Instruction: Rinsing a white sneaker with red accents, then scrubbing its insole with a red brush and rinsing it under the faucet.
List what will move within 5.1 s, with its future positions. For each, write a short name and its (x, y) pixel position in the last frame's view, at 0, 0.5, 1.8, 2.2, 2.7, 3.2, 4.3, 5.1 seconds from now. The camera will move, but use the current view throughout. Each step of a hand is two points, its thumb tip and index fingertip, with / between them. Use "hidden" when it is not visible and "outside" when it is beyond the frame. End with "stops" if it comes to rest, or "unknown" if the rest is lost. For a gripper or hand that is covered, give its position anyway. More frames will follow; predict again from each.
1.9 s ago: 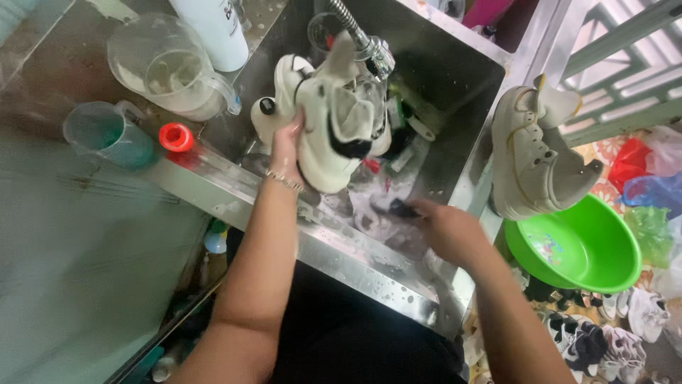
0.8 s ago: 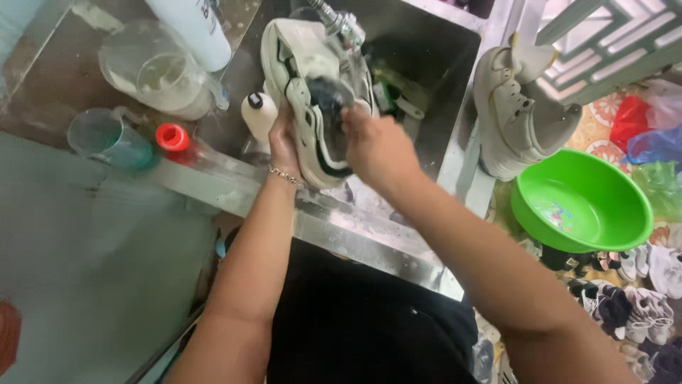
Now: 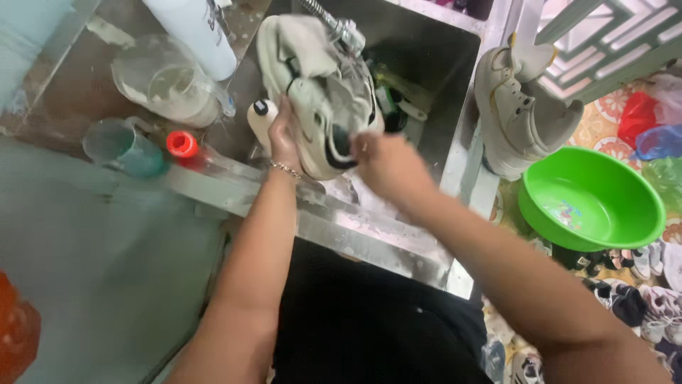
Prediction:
white sneaker with black NY logo and black sole: (317, 98) (323, 99) (328, 103) (330, 109) (321, 95) (330, 111) (327, 100) (346, 105)
black scrubbing brush: (343, 142) (344, 142) (355, 156) (353, 112) (344, 149) (362, 110) (361, 160) (390, 204)
left hand: (284, 89)/(302, 75) (296, 91)/(301, 84) (312, 94)/(314, 97) (314, 105)/(318, 109) (295, 79)/(299, 91) (320, 103)/(319, 114) (310, 89)/(312, 90) (353, 95)/(317, 86)
right hand: (362, 166)/(356, 160) (358, 147)/(354, 143) (364, 169)/(360, 164) (369, 136)/(363, 127) (350, 164)/(352, 163) (358, 134)/(357, 136) (373, 178)/(372, 174) (362, 126)/(358, 130)

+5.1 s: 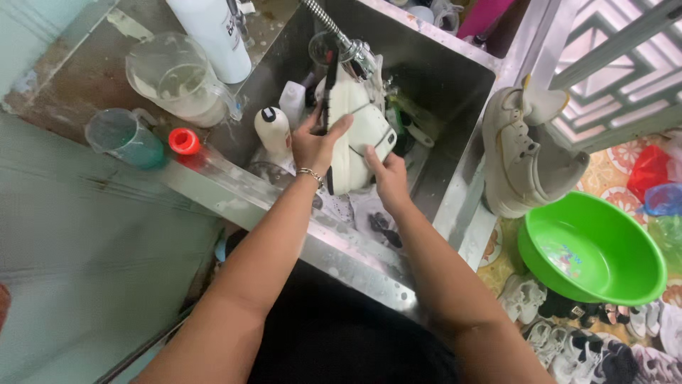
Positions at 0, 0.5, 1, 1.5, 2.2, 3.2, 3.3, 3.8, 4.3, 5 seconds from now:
white sneaker with black NY logo and black sole: (352, 126) (343, 106) (325, 87) (340, 78) (377, 79) (391, 92) (391, 90) (387, 97) (392, 98) (404, 97)
left hand: (359, 117)/(325, 104) (292, 100)/(290, 107) (306, 85)/(310, 87) (343, 100)/(345, 89) (357, 88)/(360, 98) (409, 92)/(373, 113) (406, 87)/(372, 113) (406, 79)/(379, 103) (402, 75)/(381, 106) (412, 98)/(373, 122)
right hand: (364, 149)/(361, 151) (378, 88)/(364, 112) (365, 87)/(358, 85) (373, 81)/(367, 100) (379, 110)/(370, 108) (407, 82)/(396, 99) (409, 80)/(397, 99) (405, 93)/(385, 105) (404, 94)/(391, 108) (416, 91)/(403, 99)

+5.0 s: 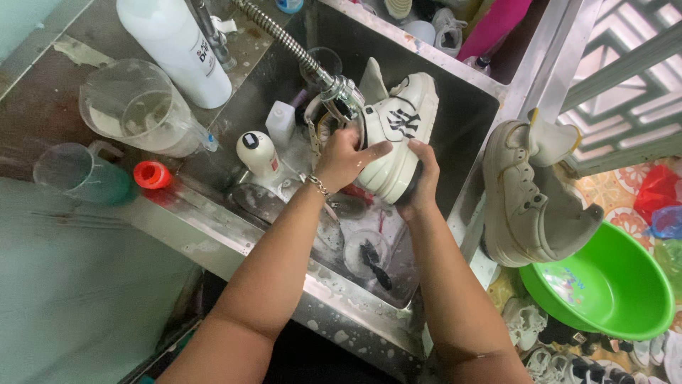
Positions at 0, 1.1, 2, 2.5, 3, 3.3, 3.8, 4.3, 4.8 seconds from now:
white sneaker with black NY logo and black sole: (396, 135) (415, 111) (387, 142) (388, 145) (381, 146) (385, 145) (386, 139) (387, 145) (399, 134)
left hand: (405, 140)/(362, 161) (388, 144)/(379, 141) (403, 147)/(368, 152) (400, 131)/(373, 148) (393, 135)/(379, 138) (390, 124)/(372, 139) (359, 124)/(354, 129) (364, 153)/(355, 139) (365, 111)/(356, 124)
right hand: (410, 132)/(397, 132) (410, 131)/(439, 114) (410, 142)/(388, 144) (405, 138)/(384, 146) (398, 137)/(380, 148) (401, 132)/(385, 142) (411, 131)/(388, 135) (415, 142)/(401, 143) (421, 135)/(407, 124)

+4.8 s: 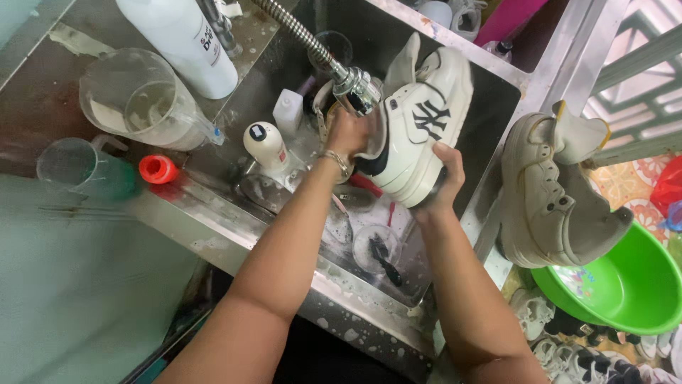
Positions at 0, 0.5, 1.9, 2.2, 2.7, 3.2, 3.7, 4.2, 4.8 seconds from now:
white sneaker with black NY logo and black sole: (416, 126) (435, 102) (416, 133) (411, 141) (405, 142) (401, 134) (420, 126) (414, 132) (406, 145)
left hand: (379, 101)/(369, 114) (377, 123)/(372, 134) (419, 135)/(408, 137) (423, 137)/(386, 152) (421, 129)/(390, 147) (405, 147)/(398, 137) (411, 122)/(397, 141) (432, 124)/(393, 137) (412, 119)/(385, 151)
right hand: (441, 129)/(425, 115) (409, 170)/(485, 118) (424, 128)/(416, 131) (428, 136)/(413, 141) (424, 136)/(405, 143) (407, 127)/(402, 136) (421, 133)/(417, 134) (424, 136)/(411, 136) (425, 143)/(401, 144)

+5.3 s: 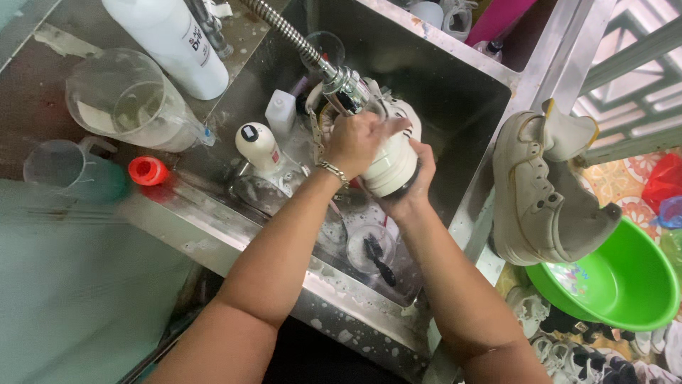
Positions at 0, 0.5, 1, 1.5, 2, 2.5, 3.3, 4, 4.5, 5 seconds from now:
white sneaker with black NY logo and black sole: (390, 147) (398, 136) (399, 127) (398, 111) (373, 187) (360, 165) (351, 155) (347, 149) (352, 158) (353, 150)
left hand: (408, 120)/(376, 148) (378, 137)/(375, 120) (369, 124)/(361, 123) (367, 129)/(362, 117) (372, 112)/(365, 97) (377, 108)/(376, 103) (386, 117)/(373, 104) (359, 108)/(363, 101) (365, 130)/(354, 91) (344, 94)/(352, 66)
right hand: (410, 144)/(388, 143) (429, 139)/(406, 130) (416, 151)/(404, 126) (388, 175)/(442, 114) (408, 203)/(376, 198) (328, 199)/(388, 158) (341, 192)/(381, 150) (361, 172)/(374, 145) (340, 149)/(368, 133) (352, 144)/(374, 133)

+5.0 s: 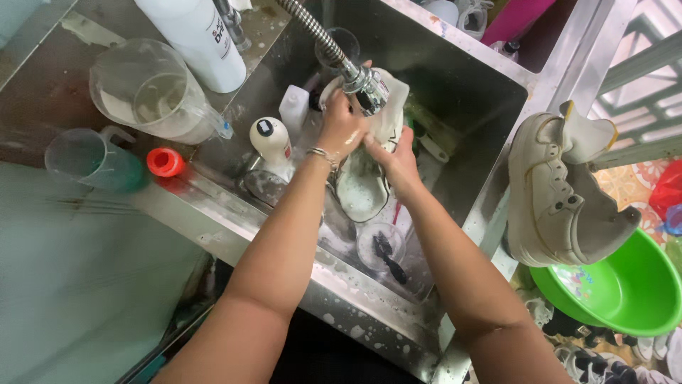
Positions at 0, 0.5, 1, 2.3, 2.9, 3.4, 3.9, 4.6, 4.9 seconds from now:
white sneaker with black NY logo and black sole: (371, 146) (376, 141) (408, 114) (406, 149) (316, 219) (293, 226) (298, 224) stops
left hand: (365, 89)/(374, 61) (389, 112)/(373, 48) (379, 127)/(375, 123) (402, 152)/(376, 199) (330, 251)/(336, 282) (312, 254)/(326, 280) (317, 256)/(322, 271) (317, 258)/(323, 265) (317, 257)/(323, 264)
right hand: (370, 140)/(391, 129) (384, 124)/(396, 126) (433, 97)/(442, 107) (410, 118)/(400, 129) (349, 158)/(339, 183) (337, 184)/(347, 191) (381, 183)/(427, 173) (384, 200)/(418, 181) (372, 197)/(416, 181)

